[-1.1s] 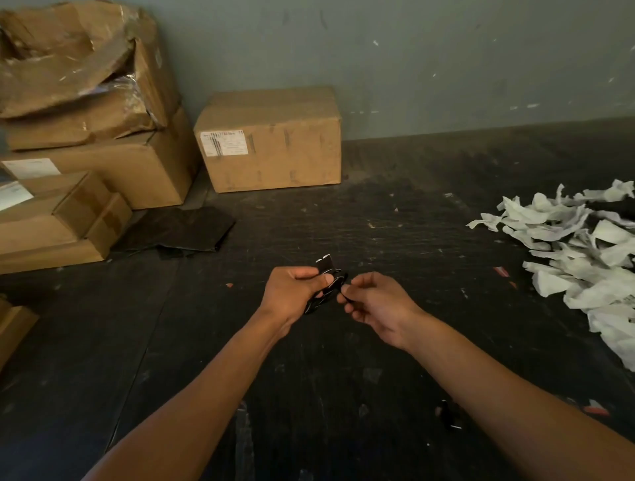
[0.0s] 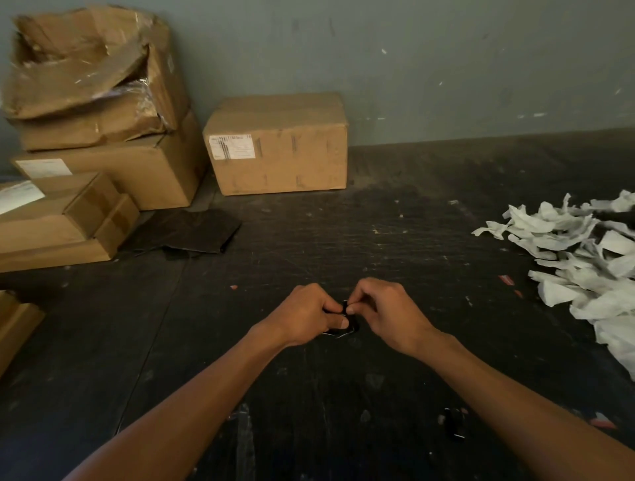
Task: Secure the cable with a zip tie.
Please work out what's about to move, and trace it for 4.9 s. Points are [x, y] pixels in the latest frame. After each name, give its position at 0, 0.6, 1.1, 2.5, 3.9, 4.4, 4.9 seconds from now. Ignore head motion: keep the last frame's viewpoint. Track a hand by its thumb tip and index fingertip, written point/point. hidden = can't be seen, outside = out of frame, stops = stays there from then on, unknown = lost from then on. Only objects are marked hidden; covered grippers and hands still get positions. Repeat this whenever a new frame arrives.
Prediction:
coiled black cable: [340, 322] [344, 324] [354, 309] [346, 332] [315, 307] [337, 294] [338, 292]
small black cable tie: [454, 423] [454, 423] [454, 423] [395, 339] [340, 296] [360, 303] [360, 308]
left hand: [345, 320]/[349, 322] [344, 324]/[350, 310] [338, 303]/[346, 300] [352, 307]/[363, 307] [316, 270]/[328, 280] [341, 269]/[349, 280] [332, 274]/[336, 259]
right hand: [349, 308]/[348, 307] [365, 298]/[363, 301] [384, 293]/[379, 294] [391, 350]/[391, 330] [347, 310]/[346, 307] [352, 298]/[348, 294] [355, 306]/[353, 312]

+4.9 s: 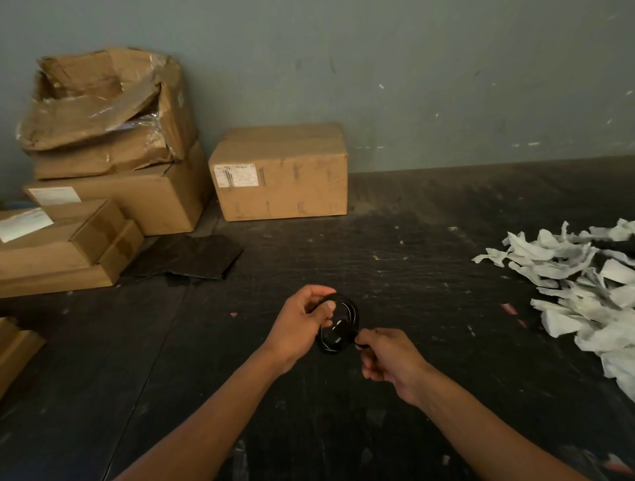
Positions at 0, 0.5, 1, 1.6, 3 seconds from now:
coiled black cable: [337, 323] [348, 325] [339, 326] [336, 335] [348, 331]
small black cable tie: [359, 342] [357, 326] [350, 320] [342, 312] [376, 319]
left hand: [332, 305]/[336, 290] [351, 315]/[355, 295] [340, 313]/[331, 287] [339, 328]/[340, 306] [329, 333]/[328, 317]
right hand: [355, 338]/[353, 344] [351, 318]/[345, 319] [353, 320]/[351, 312] [353, 318]/[346, 314] [379, 311]/[375, 306]

